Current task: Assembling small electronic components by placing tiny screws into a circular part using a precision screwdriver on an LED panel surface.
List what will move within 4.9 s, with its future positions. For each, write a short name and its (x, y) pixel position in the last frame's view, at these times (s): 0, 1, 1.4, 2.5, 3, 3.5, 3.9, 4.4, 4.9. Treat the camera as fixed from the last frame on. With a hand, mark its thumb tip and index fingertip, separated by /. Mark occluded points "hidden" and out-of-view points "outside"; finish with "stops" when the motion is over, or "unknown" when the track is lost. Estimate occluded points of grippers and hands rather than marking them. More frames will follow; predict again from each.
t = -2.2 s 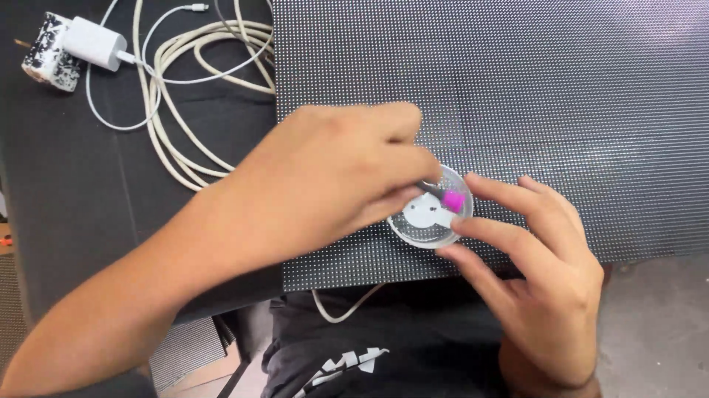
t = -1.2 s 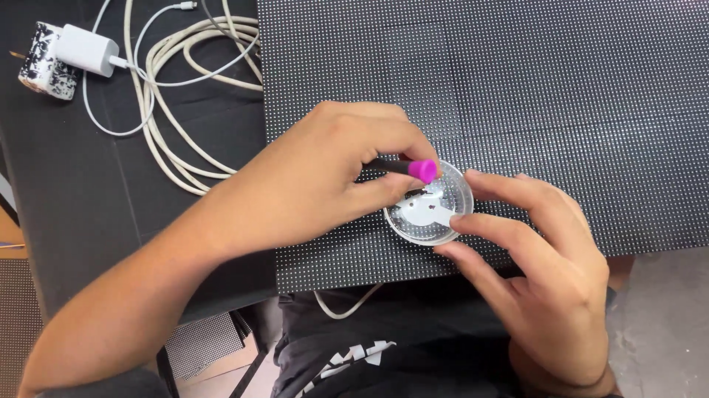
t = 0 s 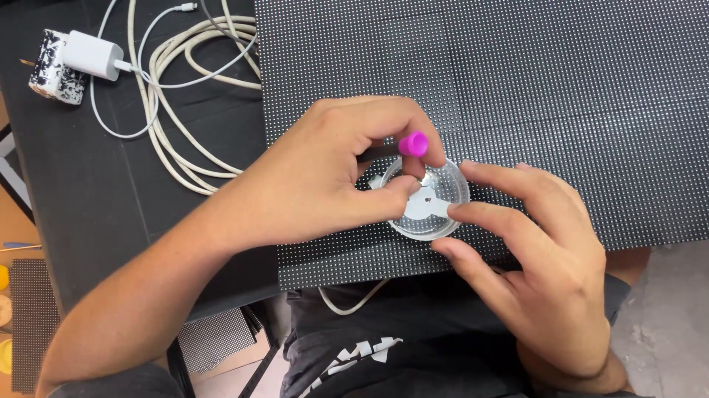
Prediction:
black precision screwdriver with magenta cap: (390, 149) (395, 159) (393, 157) (417, 197) (313, 180) (324, 237) (337, 245) (352, 254) (350, 251)
left hand: (416, 177)/(432, 172) (458, 206)/(451, 193) (456, 208)/(450, 194) (440, 213)/(438, 209) (318, 193)/(330, 187) (318, 215)/(317, 219) (313, 225)/(309, 224) (309, 203)/(312, 235) (306, 201)/(313, 229)
right hand: (441, 237)/(456, 211) (453, 210)/(465, 206) (458, 211)/(464, 209) (453, 208)/(461, 209) (416, 232)/(441, 229) (439, 200)/(467, 201) (439, 198)/(467, 199) (441, 198)/(468, 206) (440, 198)/(463, 202)

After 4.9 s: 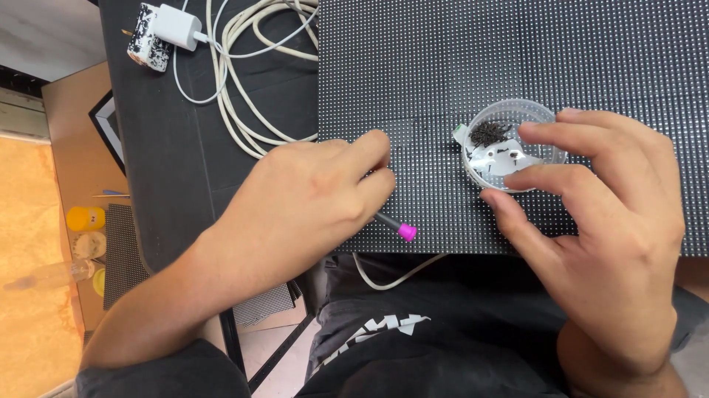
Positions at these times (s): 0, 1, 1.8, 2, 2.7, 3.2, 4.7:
black precision screwdriver with magenta cap: (388, 221) (363, 147) (353, 164) (354, 165) hidden hidden hidden
left hand: (349, 168)/(353, 195) (393, 183)/(366, 89) (381, 164)/(357, 127) (381, 164)/(362, 128) (376, 171)/(378, 147) (383, 205)/(387, 162) (370, 168)/(381, 145)
right hand: (488, 175)/(513, 182) (486, 183)/(509, 178) (480, 192)/(507, 180) (479, 193)/(507, 178) (481, 194)/(508, 182) (481, 195)/(505, 183) (496, 207)/(531, 172)

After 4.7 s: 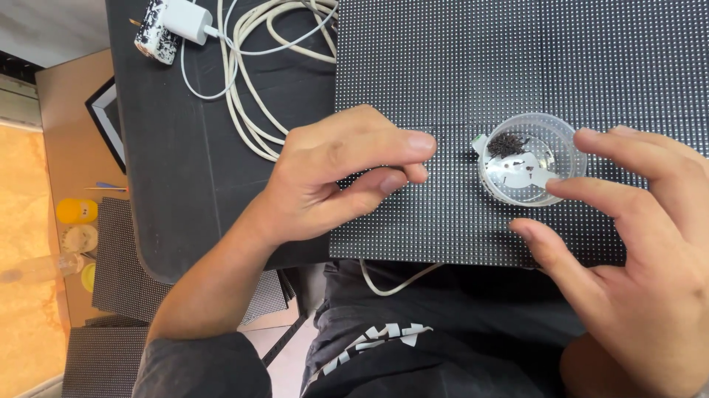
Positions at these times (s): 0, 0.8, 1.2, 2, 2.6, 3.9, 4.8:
black precision screwdriver with magenta cap: hidden (626, 228) outside (694, 149) (706, 149) (698, 151) (699, 153)
left hand: (402, 171)/(420, 148) (708, 288)/outside (548, 143)/(523, 138) (548, 124)/(515, 136) (593, 122)/(576, 132) (573, 130)/(594, 144) (593, 134)/(594, 141)
right hand: (523, 215)/(560, 182) (628, 240)/(632, 221) outside/(676, 161) (672, 180)/(674, 159) (677, 181)/(685, 159) stops

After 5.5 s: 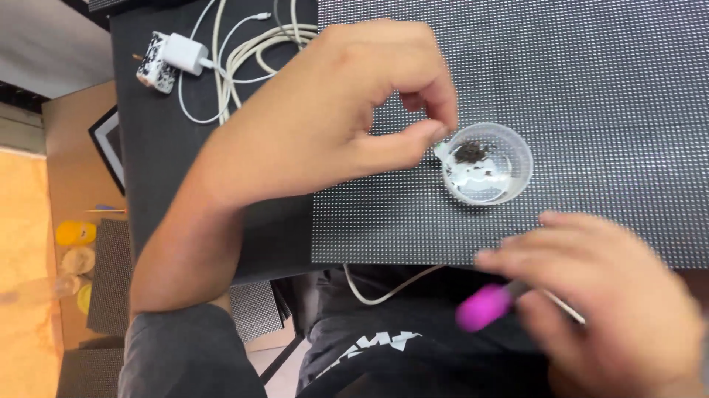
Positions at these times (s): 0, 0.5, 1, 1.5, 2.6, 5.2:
black precision screwdriver with magenta cap: (507, 294) (357, 351) (358, 339) (360, 337) (353, 339) (334, 205)
left hand: (426, 128)/(435, 135) (351, 189)/(354, 193) (360, 213)/(360, 216) (358, 217)/(361, 221) (368, 226)/(367, 217) (352, 220)/(329, 162)
right hand: (521, 295)/(478, 265) (388, 334)/(380, 320) (385, 321)/(376, 301) (396, 318)/(379, 299) (391, 317)/(376, 305) outside/(550, 397)

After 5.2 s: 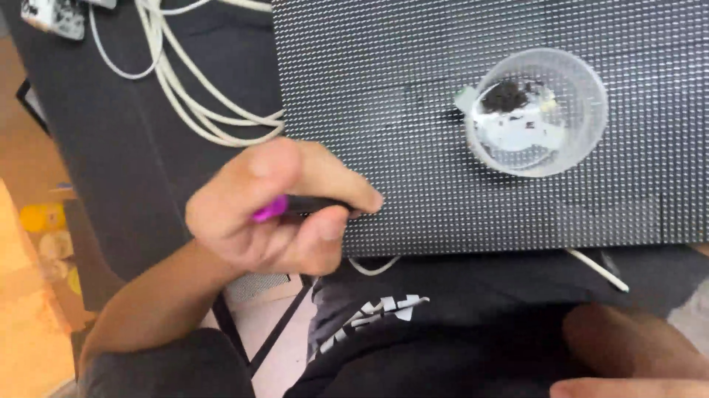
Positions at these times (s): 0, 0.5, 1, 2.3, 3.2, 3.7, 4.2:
black precision screwdriver with magenta cap: (305, 206) (316, 208) (314, 216) (327, 227) hidden hidden hidden
left hand: (340, 213)/(278, 141) (326, 215)/(285, 172) (323, 222)/(284, 184) (363, 264)/(346, 250) (344, 227)/(365, 238) (362, 225)/(364, 230) (346, 218)/(364, 233)

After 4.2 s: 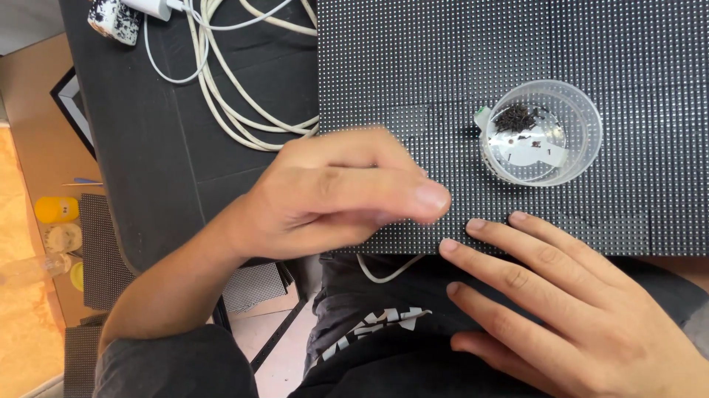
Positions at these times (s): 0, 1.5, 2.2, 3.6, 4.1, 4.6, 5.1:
left hand: (403, 205)/(433, 205) (405, 219)/(431, 205) (401, 214)/(432, 206) unknown
right hand: (448, 336)/(458, 293) (445, 340)/(454, 297) (446, 347)/(452, 299) (704, 298)/(674, 274) outside outside/(699, 199) outside/(701, 199)

